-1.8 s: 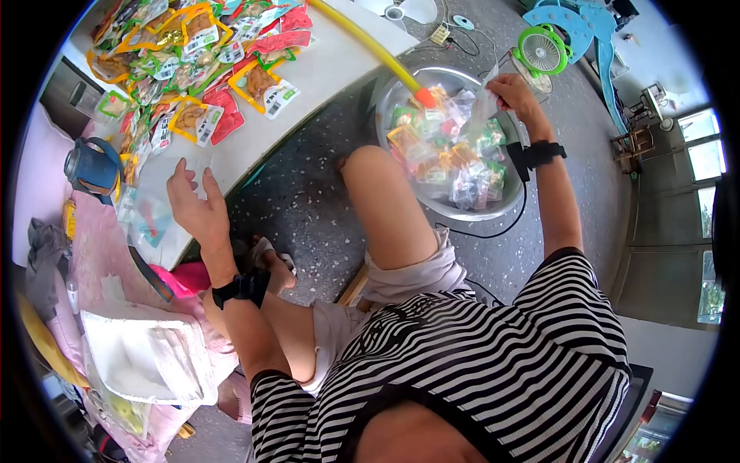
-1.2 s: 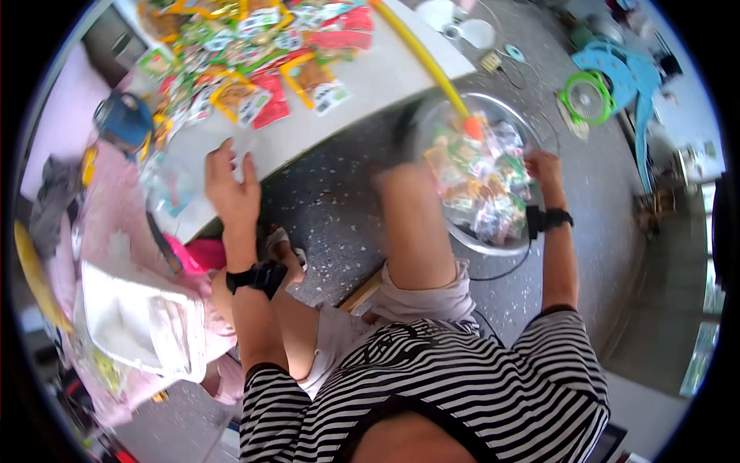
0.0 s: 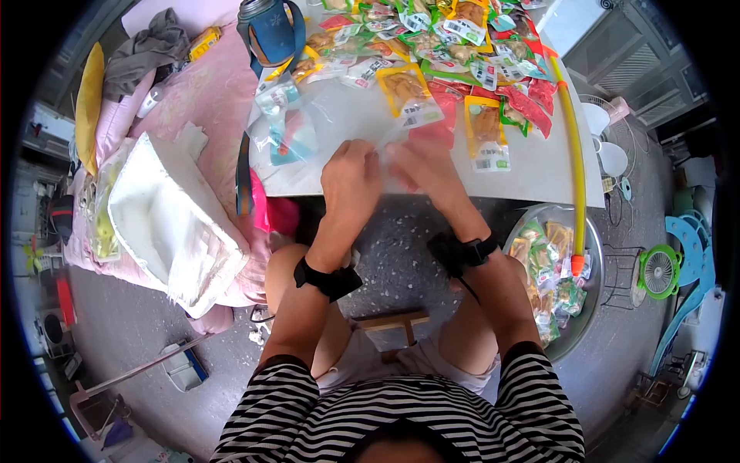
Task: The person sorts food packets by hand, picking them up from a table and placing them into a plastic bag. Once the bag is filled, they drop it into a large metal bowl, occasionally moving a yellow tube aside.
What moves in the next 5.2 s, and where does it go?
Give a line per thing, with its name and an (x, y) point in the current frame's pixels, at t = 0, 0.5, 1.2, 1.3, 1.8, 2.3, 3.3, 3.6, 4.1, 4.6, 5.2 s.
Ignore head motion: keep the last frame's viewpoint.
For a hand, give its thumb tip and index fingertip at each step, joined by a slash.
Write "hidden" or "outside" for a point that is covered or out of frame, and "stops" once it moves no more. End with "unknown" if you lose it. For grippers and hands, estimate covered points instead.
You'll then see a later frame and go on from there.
clear plastic bag: (361, 125) (360, 118) (358, 128) (359, 128) (351, 129) (338, 129) (353, 130) (356, 127) (356, 130) (360, 135) (341, 138)
yellow food packet: (487, 133) (487, 133) (483, 126) (484, 131) (443, 179) (420, 175) (352, 126) (354, 124) (356, 126) (359, 130) (321, 125)
yellow food packet: (408, 95) (408, 95) (408, 95) (408, 95) (408, 95) (408, 95) (408, 95) (408, 95) (440, 107) (442, 183) (367, 151)
left hand: (368, 156)/(368, 151) (378, 167)/(381, 153) (376, 170)/(373, 163) (378, 174)/(372, 166) (375, 166)/(371, 160) (377, 166)/(382, 150) (374, 175)/(378, 154) (375, 179)/(378, 161) (372, 171)/(377, 159) (383, 163)/(382, 153) (383, 167)/(381, 148)
right hand: (393, 148)/(394, 163) (402, 144)/(416, 130) (484, 148)/(506, 144) (479, 148)/(498, 143) (466, 185)/(467, 172) (435, 174)/(429, 158) (410, 158)/(404, 155) (421, 116)/(442, 103) (458, 103)/(458, 100) (472, 167)/(464, 157) (406, 168)/(404, 171)

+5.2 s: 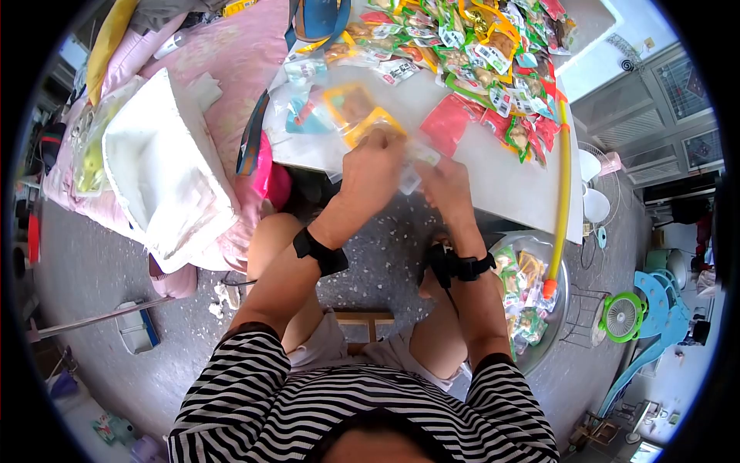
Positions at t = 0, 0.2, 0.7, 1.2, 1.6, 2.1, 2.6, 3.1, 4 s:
clear plastic bag: (364, 122) (360, 116) (360, 112) (344, 118) (340, 119) (339, 122) (333, 116) (340, 113) (352, 121)
yellow food packet: (348, 105) (343, 98) (344, 99) (337, 110) (333, 112) hidden hidden hidden hidden
yellow food packet: (382, 141) (369, 126) (360, 113) (343, 120) (339, 121) (337, 120) (335, 117) (340, 113) (345, 118)
yellow food packet: hidden hidden (340, 47) (340, 47) (340, 47) (340, 47) (328, 46) (374, 35) (406, 190)
left hand: (397, 157)/(400, 140) (390, 153)/(393, 138) (385, 146)/(390, 125) (386, 156)/(396, 140) (384, 153)/(392, 141) (376, 171)/(375, 171) (379, 179)/(378, 170) (382, 168)/(381, 167) (397, 150)/(391, 147)
right hand: (417, 165)/(413, 167) (400, 153)/(392, 153) (394, 144)/(386, 146) (387, 152)/(376, 153) (377, 153)/(372, 162) (417, 84)/(415, 98) (342, 41)/(344, 32) (403, 20)/(403, 22) (424, 149)/(420, 148)

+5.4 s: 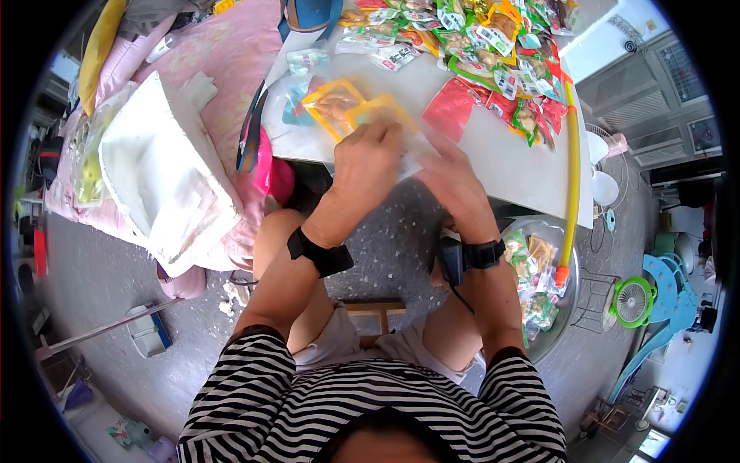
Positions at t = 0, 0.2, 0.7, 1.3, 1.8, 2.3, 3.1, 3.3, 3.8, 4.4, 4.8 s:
clear plastic bag: (361, 119) (354, 119) (353, 111) (365, 105) (374, 106) (385, 107) (396, 108) (391, 109) (393, 107) (502, 130) (628, 291)
yellow food packet: (386, 130) (377, 124) (362, 109) (366, 101) (370, 101) (380, 104) (384, 102) (380, 103) (381, 100) (493, 144) (620, 283)
left hand: (394, 145)/(399, 131) (396, 152)/(404, 134) (398, 153)/(405, 130) (405, 151)/(407, 136) (410, 159)/(403, 147) (398, 144)/(406, 139) (415, 158)/(414, 151) (413, 158)/(414, 154) (423, 164)/(415, 157) (380, 108)/(382, 112) (402, 123)/(398, 123)
right hand: (423, 147)/(415, 135) (417, 156)/(414, 147) (412, 149)/(403, 147) (411, 139)/(400, 134) (432, 125)/(431, 125) (454, 119)/(434, 136) (423, 127)/(413, 144) (415, 133)/(410, 151) (419, 128)/(412, 146) (535, 119)/(507, 123) (654, 308)/(647, 293)

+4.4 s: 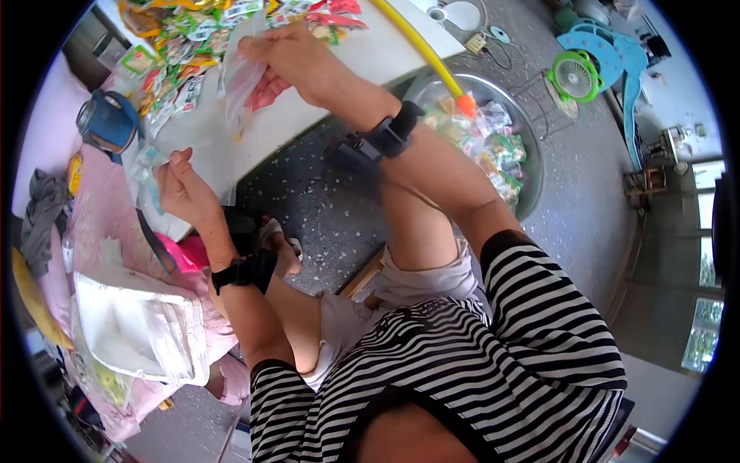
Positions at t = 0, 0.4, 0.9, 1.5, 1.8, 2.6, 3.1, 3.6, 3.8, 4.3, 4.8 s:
clear plastic bag: (243, 75) (530, 61) (513, 100) hidden hidden hidden hidden hidden hidden hidden hidden
yellow food packet: (239, 93) (513, 62) hidden hidden hidden hidden hidden hidden hidden hidden hidden
clear plastic bag: hidden hidden hidden hidden (209, 189) (205, 145) (213, 131) (216, 134) (205, 141) (177, 141) (187, 145)
red food packet: (253, 83) (253, 83) (253, 83) (253, 83) (253, 83) (253, 83) (253, 83) (253, 83) (253, 83) (248, 86) (289, 115)
left hand: (176, 154)/(188, 151) (197, 145)/(205, 144) (208, 143)/(213, 146) (197, 156)/(192, 153) (202, 181)/(185, 185) (219, 160)/(217, 158) (229, 149)/(228, 157) (238, 143)/(229, 143) (237, 147)/(231, 145) (196, 158)/(192, 153) (211, 152)/(209, 149)
right hand: (250, 43)/(247, 66) (570, 52)/(551, 47) (536, 94)/(530, 94) (486, 100)/(463, 99) (288, 34)/(254, 53) (248, 115)/(251, 126) (233, 133)/(241, 150) (248, 109)/(257, 105) (250, 111)/(254, 110) (239, 112)/(238, 98) (284, 123)/(267, 89)

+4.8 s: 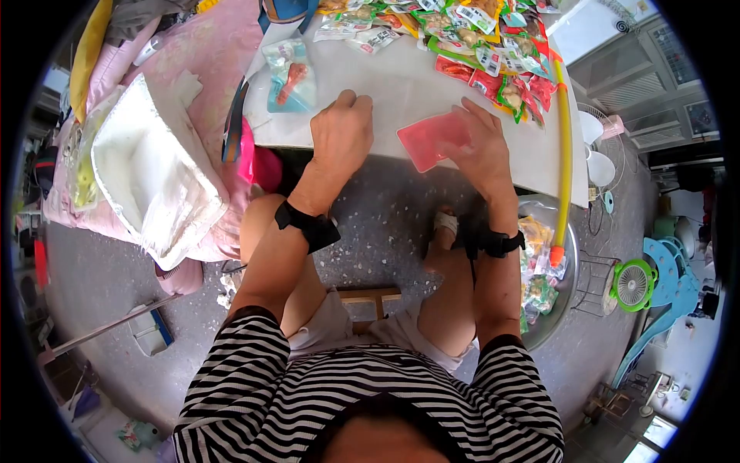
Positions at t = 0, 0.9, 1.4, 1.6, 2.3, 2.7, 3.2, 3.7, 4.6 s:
clear plastic bag: (350, 83) (364, 93) (383, 113) (399, 101) (404, 98) (403, 97) (398, 101) (396, 99) (382, 103)
red food packet: (437, 139) (433, 140) (367, 109) (388, 96) (387, 95) (386, 93) (385, 94) (385, 94) hidden
red food packet: hidden hidden (543, 107) (543, 107) (554, 112) (561, 124) (559, 160) (475, 162) (380, 97)
left hand: (364, 110)/(365, 106) (385, 122)/(388, 116) (413, 140)/(426, 129) (416, 143)/(429, 133) (415, 140)/(421, 132) (418, 142)/(420, 133) (418, 142)/(421, 136) (422, 142)/(428, 131) (415, 146)/(427, 130)
right hand: (441, 150)/(453, 111) (477, 151)/(471, 155) (418, 143)/(413, 144) (422, 137)/(417, 136) (539, 133)/(542, 124) (558, 139)/(565, 136) (582, 170)/(575, 164) (500, 143)/(488, 148) (411, 135)/(403, 128)

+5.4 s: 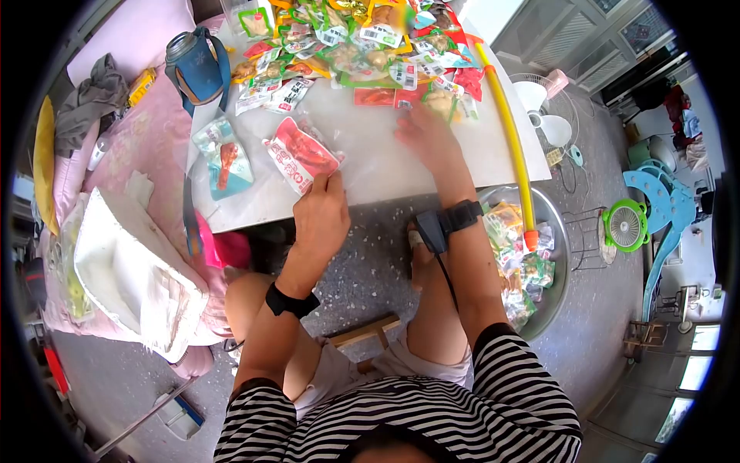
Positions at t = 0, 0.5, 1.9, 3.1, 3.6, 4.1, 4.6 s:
clear plastic bag: (303, 153) (305, 156) (300, 162) (307, 154) (323, 154) (409, 185) (596, 274)
red food packet: (301, 153) (305, 160) (292, 173) (289, 177) hidden hidden hidden
red food packet: (407, 100) (442, 139) (394, 191) (310, 144) (322, 149) (395, 176) (597, 268)
left hand: (339, 195)/(337, 180) (340, 194)/(337, 180) (340, 184)/(340, 175) (357, 212)/(352, 181) (335, 201)/(349, 181) (361, 212)/(361, 192) (358, 205)/(360, 189)
right hand: (416, 109)/(410, 103) (469, 153)/(474, 146) (420, 188)/(413, 187) (406, 143)/(399, 145) (386, 132)/(378, 147) (428, 171)/(417, 181) (600, 292)/(594, 291)

